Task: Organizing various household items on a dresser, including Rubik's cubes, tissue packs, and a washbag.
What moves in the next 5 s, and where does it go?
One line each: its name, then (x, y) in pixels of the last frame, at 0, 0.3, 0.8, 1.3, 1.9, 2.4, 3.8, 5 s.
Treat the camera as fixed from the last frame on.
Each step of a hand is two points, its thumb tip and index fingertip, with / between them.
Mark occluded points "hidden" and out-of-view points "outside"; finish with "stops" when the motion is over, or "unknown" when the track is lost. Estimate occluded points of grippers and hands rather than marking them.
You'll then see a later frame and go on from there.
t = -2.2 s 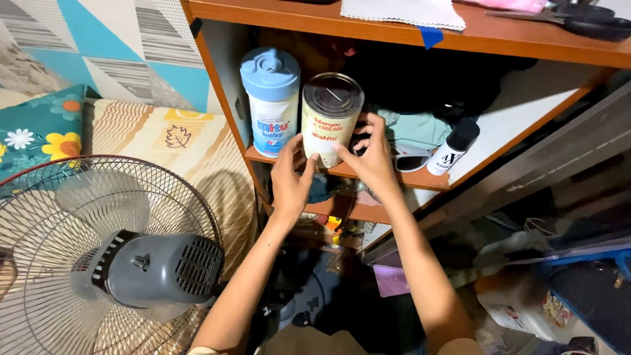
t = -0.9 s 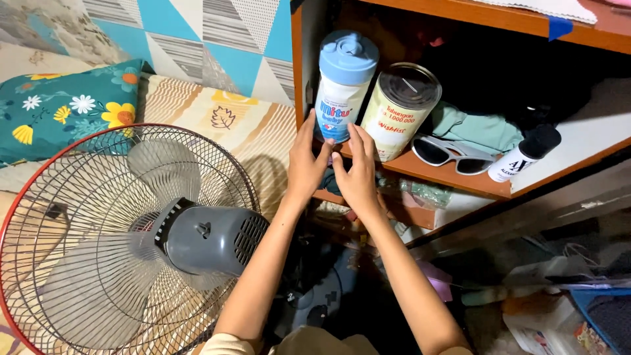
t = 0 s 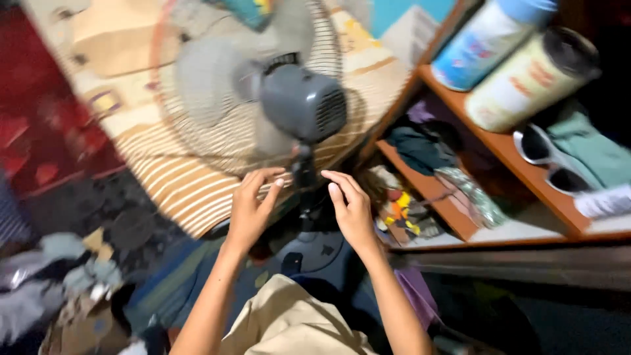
left hand: (279, 183)/(281, 174) (167, 217)/(157, 202) outside outside outside outside outside outside
right hand: (331, 185)/(326, 173) (222, 203)/(214, 190) outside outside outside outside outside outside

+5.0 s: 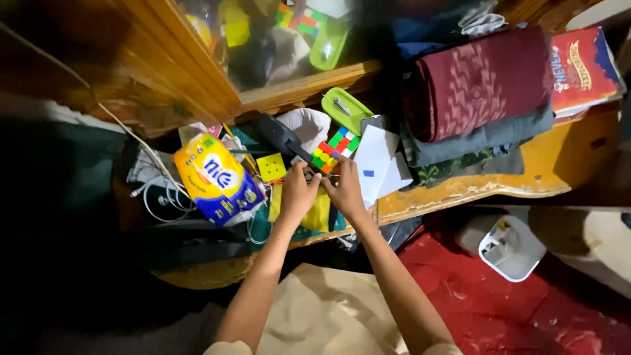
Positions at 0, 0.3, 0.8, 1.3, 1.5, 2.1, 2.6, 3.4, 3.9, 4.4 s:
scrambled Rubik's cube (green, yellow, orange face): (324, 158) (326, 160) (339, 169) (399, 198) (400, 196) (401, 197) (394, 196) (400, 198) (404, 200) (383, 197)
scrambled Rubik's cube (green, red, white face): (344, 142) (344, 142) (344, 142) (344, 142) (351, 139) (351, 148) (348, 147) (419, 194) (433, 210) (407, 199)
left hand: (319, 175)/(308, 164) (321, 173)/(309, 160) (322, 167)/(314, 160) (377, 182)/(373, 171) (361, 159)/(356, 141) (363, 166)/(349, 132) (346, 165)/(351, 131) (407, 208)/(430, 176) (412, 220)/(420, 180) (381, 215)/(389, 182)
right hand: (322, 178)/(336, 154) (320, 175)/(337, 147) (328, 179)/(355, 154) (387, 206)/(414, 192) (390, 204)/(418, 191) (383, 194)/(413, 175) (387, 204)/(404, 183) (403, 213)/(445, 192) (419, 224)/(454, 216) (393, 211)/(424, 202)

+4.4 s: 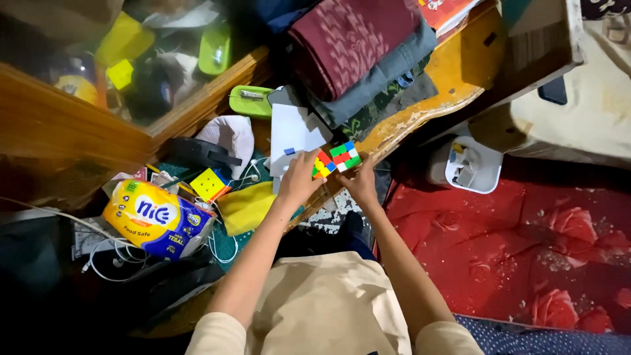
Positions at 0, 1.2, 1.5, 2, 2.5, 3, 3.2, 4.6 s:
scrambled Rubik's cube (green, yellow, orange face): (321, 165) (320, 171) (274, 176) (224, 205) (229, 210) (218, 216) stops
scrambled Rubik's cube (green, red, white face): (345, 157) (337, 161) (299, 162) (260, 186) (264, 194) (269, 196) stops
solved Rubik's cube: (209, 184) (209, 184) (209, 184) (209, 184) (209, 184) (219, 179) (222, 178) (271, 167)
left hand: (324, 181)/(318, 148) (327, 182)/(319, 154) (288, 184)/(279, 156) (246, 212)/(231, 187) (262, 214)/(236, 186) (229, 192)/(208, 166) (227, 189)/(210, 167) (274, 184)/(258, 151)
right hand: (336, 173)/(359, 152) (337, 176)/(344, 149) (300, 179)/(307, 149) (260, 205)/(260, 169) (262, 206)/(260, 171) (253, 178)/(255, 168) (258, 172)/(260, 162) (282, 156)/(285, 161)

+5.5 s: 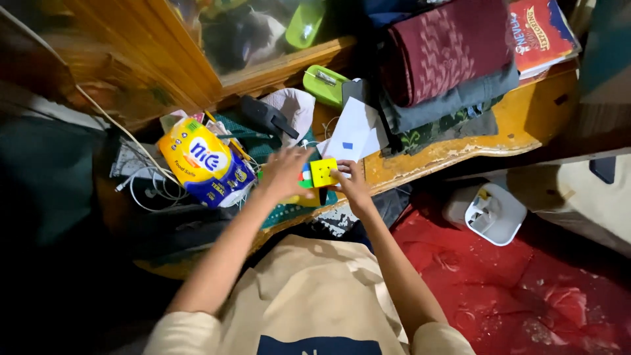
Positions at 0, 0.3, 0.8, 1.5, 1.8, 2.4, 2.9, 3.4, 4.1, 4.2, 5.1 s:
scrambled Rubik's cube (green, yellow, orange face): (280, 180) (283, 181) (279, 173) (266, 180) stops
scrambled Rubik's cube (green, red, white face): (306, 177) (297, 177) (288, 172) (306, 144) stops
solved Rubik's cube: (324, 173) (324, 174) (319, 164) (353, 169) stops
white envelopes with blue sticker: (352, 136) (352, 136) (352, 136) (350, 133) (351, 130) (344, 104) (319, 97) (310, 94) (346, 93) (344, 97) (345, 72)
black smartphone: (354, 91) (354, 91) (354, 91) (354, 91) (354, 91) (360, 105) (363, 114) (366, 88) (345, 106) (342, 111) (342, 102)
left hand: (312, 199)/(313, 145) (278, 197)/(282, 162) (288, 192)/(281, 152) (338, 149)/(325, 130) (325, 144)/(326, 137) (330, 132)/(326, 120) (314, 118)/(313, 108) (302, 112)/(299, 100) (346, 105)/(335, 88) (342, 99)/(331, 85) (332, 105)/(325, 100)
right hand: (334, 169)/(336, 162) (330, 171)/(335, 164) (324, 158)/(333, 157) (356, 148)/(363, 153) (356, 142)/(360, 146) (351, 115)/(354, 110) (347, 127)/(371, 128) (372, 96)/(376, 95) (339, 119)/(346, 104) (337, 124)/(344, 108) (351, 116)/(355, 108)

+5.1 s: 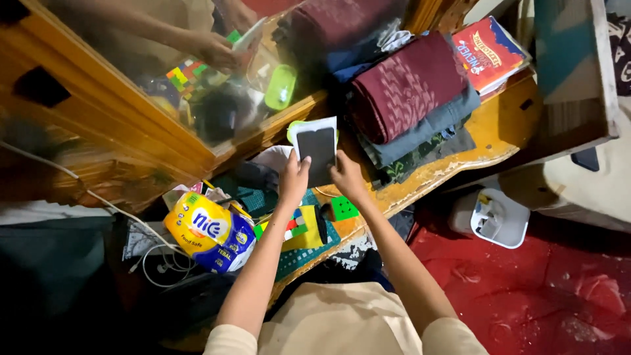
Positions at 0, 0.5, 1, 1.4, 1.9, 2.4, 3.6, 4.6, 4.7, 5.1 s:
scrambled Rubik's cube (green, red, white face): (295, 224) (295, 224) (295, 224) (295, 224) (295, 224) (295, 224) (302, 198) (347, 191) (346, 193) (355, 183)
solved Rubik's cube: (343, 208) (343, 208) (343, 208) (343, 208) (343, 208) (355, 201) (325, 187) (363, 187) (365, 185) (375, 178)
white envelopes with blue sticker: (314, 126) (403, 151) (503, 127) (492, 128) (509, 119) stops
black smartphone: (317, 154) (415, 168) (508, 140) (499, 137) (517, 124) stops
yellow and blue Nice tissue pack: (209, 233) (209, 233) (209, 233) (209, 233) (209, 233) (209, 233) (209, 233) (209, 233) (209, 233) (228, 218)
left hand: (308, 157)/(301, 153) (403, 160)/(400, 161) (488, 152)/(480, 144) (489, 144)/(486, 135) (454, 141)/(452, 138) (347, 189)/(346, 185) (309, 218)/(298, 187) (351, 203)/(337, 176) (331, 204)/(318, 184) (258, 238)/(248, 227)
right hand: (328, 165)/(330, 156) (425, 180)/(423, 175) (506, 152)/(505, 149) (502, 146)/(508, 150) (473, 146)/(470, 143) (359, 213)/(364, 183) (324, 209)/(322, 176) (361, 202)/(357, 168) (346, 205)/(341, 178) (289, 253)/(275, 218)

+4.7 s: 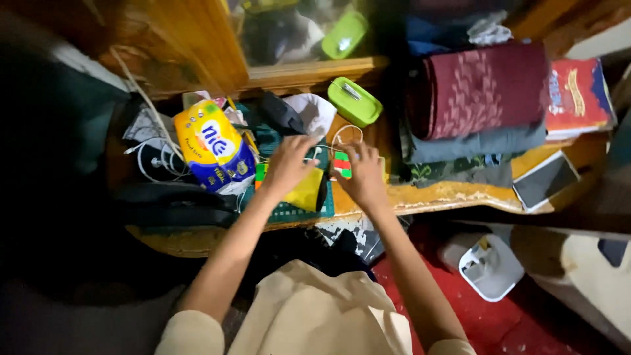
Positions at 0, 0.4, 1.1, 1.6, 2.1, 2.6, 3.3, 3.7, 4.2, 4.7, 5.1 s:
scrambled Rubik's cube (green, red, white face): (341, 165) (354, 159) (354, 159) (354, 159) (354, 159) (354, 159) hidden hidden hidden hidden hidden
solved Rubik's cube: (363, 165) (376, 162) stops
yellow and blue Nice tissue pack: (214, 145) (216, 138) (226, 139) (227, 133) (302, 107) (381, 104) (382, 124) (380, 130) (371, 126) (349, 118) (356, 115)
lime green plastic container: (355, 101) (355, 101) (355, 101) (355, 101) (355, 101) (355, 101) (374, 80) (385, 67) (369, 74) stops
left hand: (319, 165)/(315, 139) (233, 164)/(228, 148) (201, 155)/(185, 149) (210, 143)/(192, 143) (260, 110)/(259, 107) (351, 123)/(350, 107) (349, 98)/(370, 76) (365, 86)/(372, 63) (333, 99)/(342, 71) (296, 125)/(301, 114) (298, 126)/(297, 118)
right hand: (333, 173)/(340, 143) (258, 193)/(260, 154) (231, 154)/(248, 140) (234, 143)/(244, 129) (311, 127)/(318, 114) (374, 130)/(399, 124) (389, 137)/(394, 133) (388, 144)/(394, 138) (375, 142)/(380, 137) (354, 134)/(358, 128) (362, 133)/(363, 126)

